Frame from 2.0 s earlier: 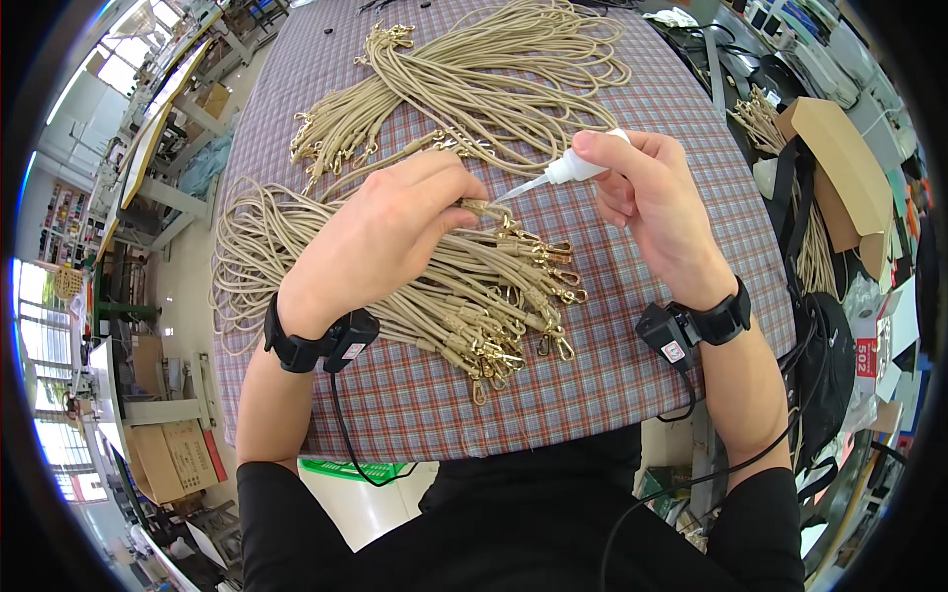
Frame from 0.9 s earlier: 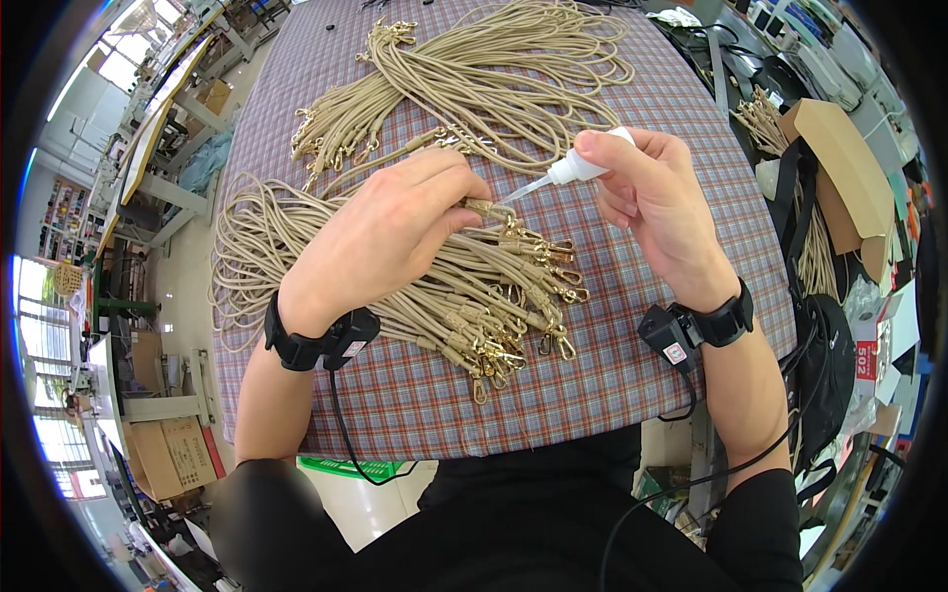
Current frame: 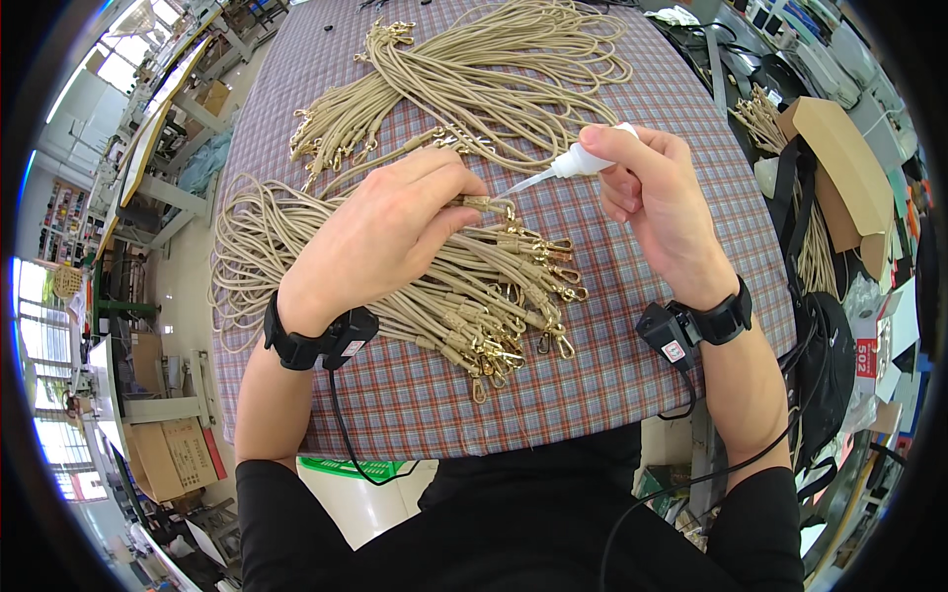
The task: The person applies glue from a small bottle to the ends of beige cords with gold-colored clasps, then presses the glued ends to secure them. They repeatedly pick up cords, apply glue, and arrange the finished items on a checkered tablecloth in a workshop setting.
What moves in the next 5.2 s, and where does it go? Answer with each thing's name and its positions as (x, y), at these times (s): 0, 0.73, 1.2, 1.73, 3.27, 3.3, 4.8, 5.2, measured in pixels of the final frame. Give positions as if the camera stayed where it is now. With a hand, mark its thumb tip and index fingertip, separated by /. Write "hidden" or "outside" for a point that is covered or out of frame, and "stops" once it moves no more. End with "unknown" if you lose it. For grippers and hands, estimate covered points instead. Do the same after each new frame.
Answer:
small white glue bottle: (584, 158) (580, 160) (581, 161) (591, 154) (618, 119) (618, 121) (580, 157) (579, 159)
left hand: (464, 216)/(471, 196) (466, 218)/(471, 199) (467, 220)/(472, 201) (469, 221)/(470, 199) (446, 201)/(445, 186) (446, 203)/(446, 187) (447, 208)/(474, 175) (454, 211)/(464, 175)
right hand: (586, 134)/(575, 155) (582, 134)/(574, 163) (582, 135)/(574, 160) (596, 127)/(583, 152) (634, 98)/(632, 129) (632, 98)/(635, 131) (586, 135)/(572, 157) (585, 133)/(571, 160)

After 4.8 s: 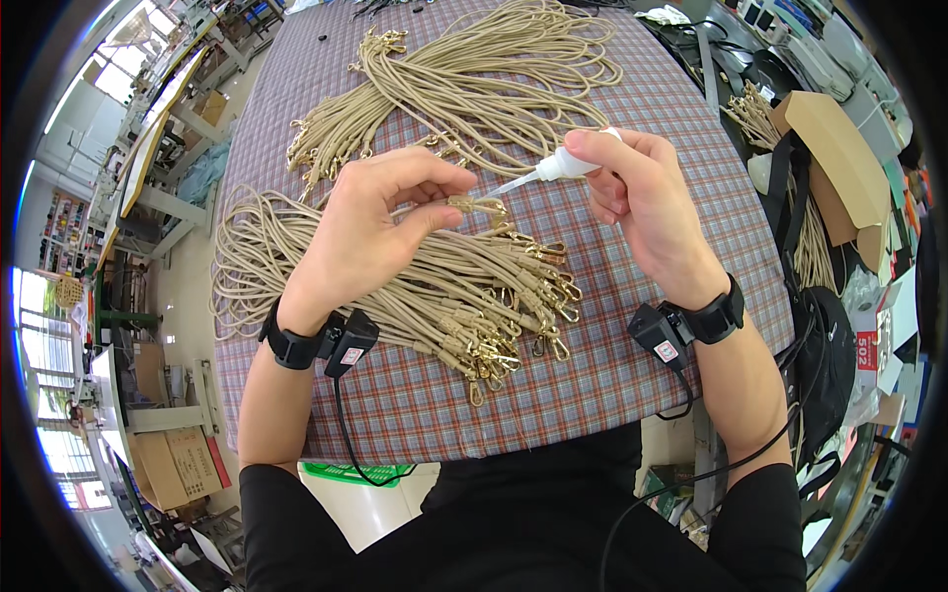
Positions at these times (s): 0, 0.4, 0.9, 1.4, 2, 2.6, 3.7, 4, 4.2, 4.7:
small white glue bottle: (569, 161) (568, 163) (570, 164) (568, 164) (571, 164) (600, 139) (630, 111) (625, 114) (612, 123) (589, 147)
beige cord with gold clasps: hidden hidden hidden hidden hidden hidden (451, 172) (442, 175) (448, 179) (463, 195)
left hand: (440, 215)/(465, 182) (447, 218)/(455, 183) (449, 219)/(456, 181) (449, 222)/(458, 178) (451, 223)/(460, 176) (455, 225)/(463, 172) (435, 200)/(427, 191) (438, 188)/(432, 171) (437, 188)/(429, 175) (450, 207)/(460, 185)
right hand: (574, 139)/(561, 162) (572, 137)/(560, 164) (569, 138)/(560, 167) (571, 138)/(561, 167) (573, 139)/(563, 167) (611, 112)/(613, 142) (647, 90)/(640, 123) (640, 90)/(640, 125) (629, 98)/(618, 129) (600, 119)/(580, 142)

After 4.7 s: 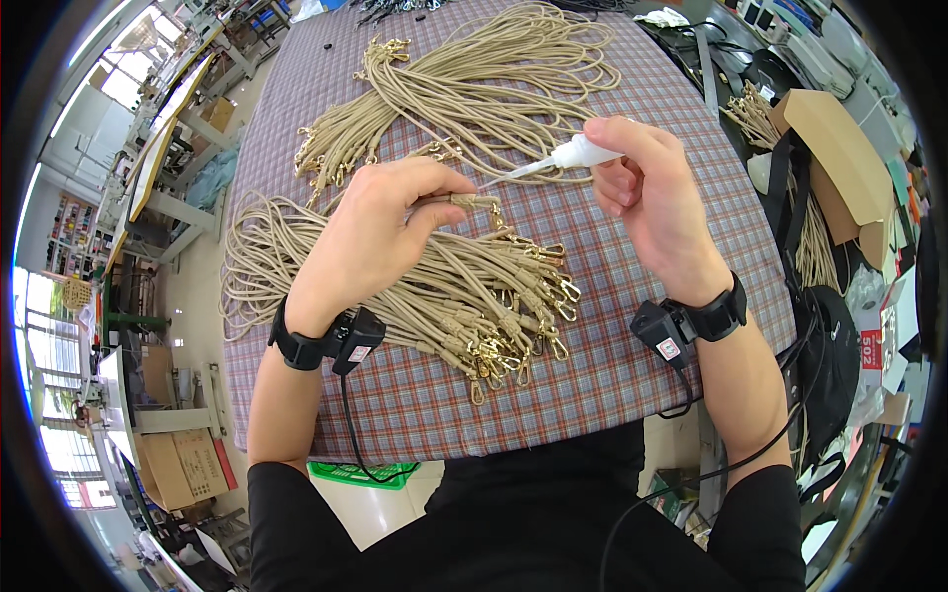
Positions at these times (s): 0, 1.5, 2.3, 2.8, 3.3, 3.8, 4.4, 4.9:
small white glue bottle: (584, 151) (570, 163) (598, 141) (612, 123) (604, 132) (581, 157) (574, 165) (570, 164)
beige cord with gold clasps: (464, 200) (473, 211) (477, 224) hidden hidden hidden hidden hidden
beige cord with gold clasps: hidden hidden (416, 171) (416, 171) (432, 174) (470, 213) stops
left hand: (452, 211)/(461, 190) (458, 224)/(464, 203) (464, 242)/(470, 218) (424, 192)/(418, 168) (422, 187)/(418, 177) (455, 224)/(474, 200) (455, 224)/(474, 202) (455, 221)/(464, 202)
right hand: (593, 124)/(575, 146) (571, 137)/(566, 167) (609, 113)/(597, 138) (626, 97)/(629, 131) (617, 107)/(613, 139) (584, 128)/(575, 155) (575, 138)/(567, 164) (570, 137)/(562, 164)

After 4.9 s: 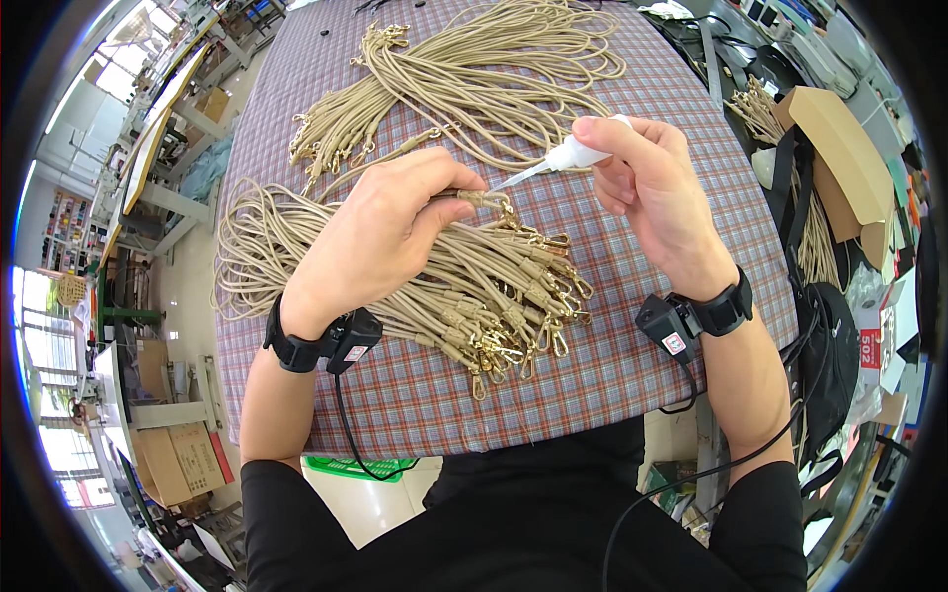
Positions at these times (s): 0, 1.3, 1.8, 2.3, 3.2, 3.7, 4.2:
small white glue bottle: (578, 151) (614, 120) (632, 104) (615, 119) (581, 152) stops
beige cord with gold clasps: (472, 197) (480, 219) hidden hidden hidden hidden hidden
beige cord with gold clasps: (410, 142) (410, 142) (410, 142) (437, 174) (475, 200) (475, 199) (467, 199)
left hand: (457, 209)/(466, 188) (462, 227)/(476, 208) (414, 163)/(423, 124) (419, 181)/(414, 172) (457, 215)/(468, 191) stops
right hand: (578, 123)/(569, 151) (626, 93)/(623, 125) (649, 78)/(661, 123) (629, 92)/(633, 127) (585, 122)/(575, 150) stops

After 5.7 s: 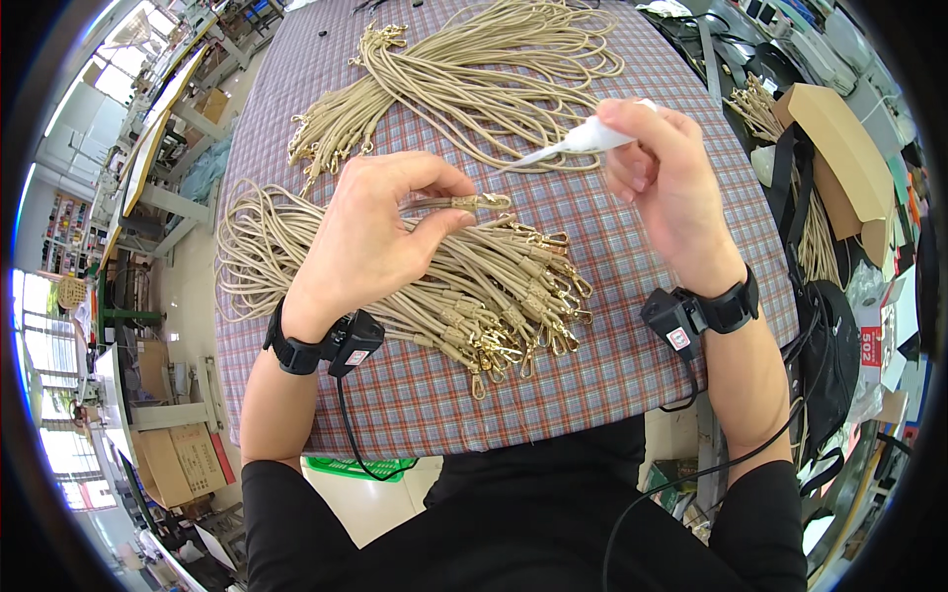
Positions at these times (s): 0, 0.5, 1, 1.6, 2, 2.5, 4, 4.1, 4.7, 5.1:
small white glue bottle: (597, 136) (632, 96) (732, 89) (675, 447) (730, 444) hidden hidden hidden hidden hidden
left hand: (456, 219)/(459, 194) (481, 254)/(494, 215) (342, 208)/(351, 170) (361, 231)/(385, 184) (397, 170)/(407, 160) (351, 245)/(365, 175) (433, 340)/(426, 264) (444, 324)/(432, 244) (417, 325)/(409, 305) (403, 321)/(407, 309)
right hand: (605, 104)/(594, 130) (653, 71)/(661, 117) (745, 91)/(729, 89) (669, 456)/(682, 440) (727, 439)/(735, 438) (739, 434)/(746, 434) (539, 463)/(544, 441) (529, 467)/(532, 444) (535, 395)/(544, 380) (449, 338)/(466, 321)

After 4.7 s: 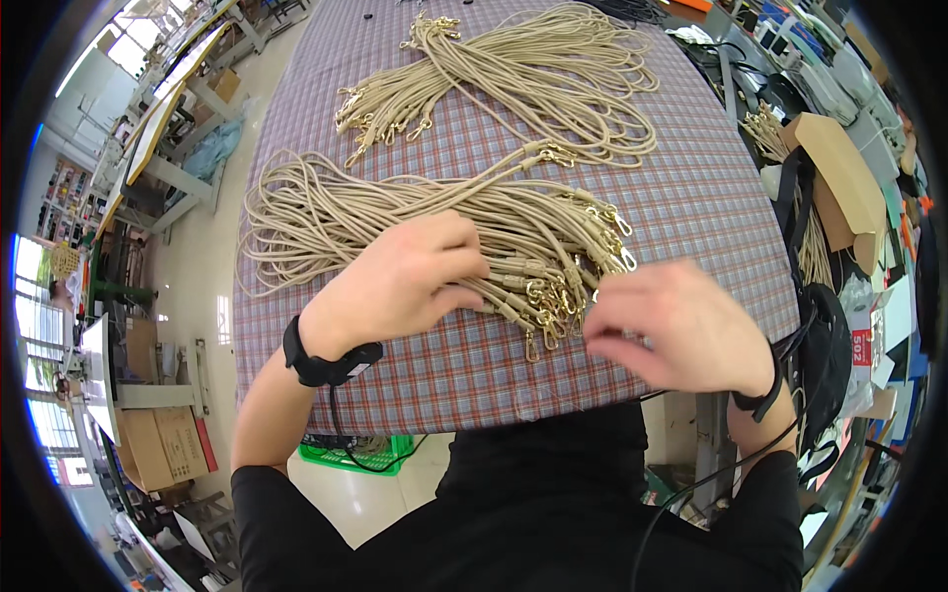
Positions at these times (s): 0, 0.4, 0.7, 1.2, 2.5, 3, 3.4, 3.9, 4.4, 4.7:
left hand: (475, 292)/(472, 271) (455, 290)/(462, 278) (459, 285)/(467, 272) (471, 273)/(478, 235) (443, 337)/(437, 311) (471, 311)/(491, 277) (467, 315)/(481, 280) (463, 281)/(465, 253) (456, 303)/(468, 274) (453, 313)/(469, 279)
right hand: (596, 354)/(604, 341) (506, 306)/(520, 292) (496, 299)/(512, 286) (495, 250)/(508, 259) (541, 217)/(542, 219) (526, 258)/(531, 257) (518, 272)/(522, 268) (499, 257)/(510, 264) (494, 266)/(504, 272) (494, 276)/(507, 284)

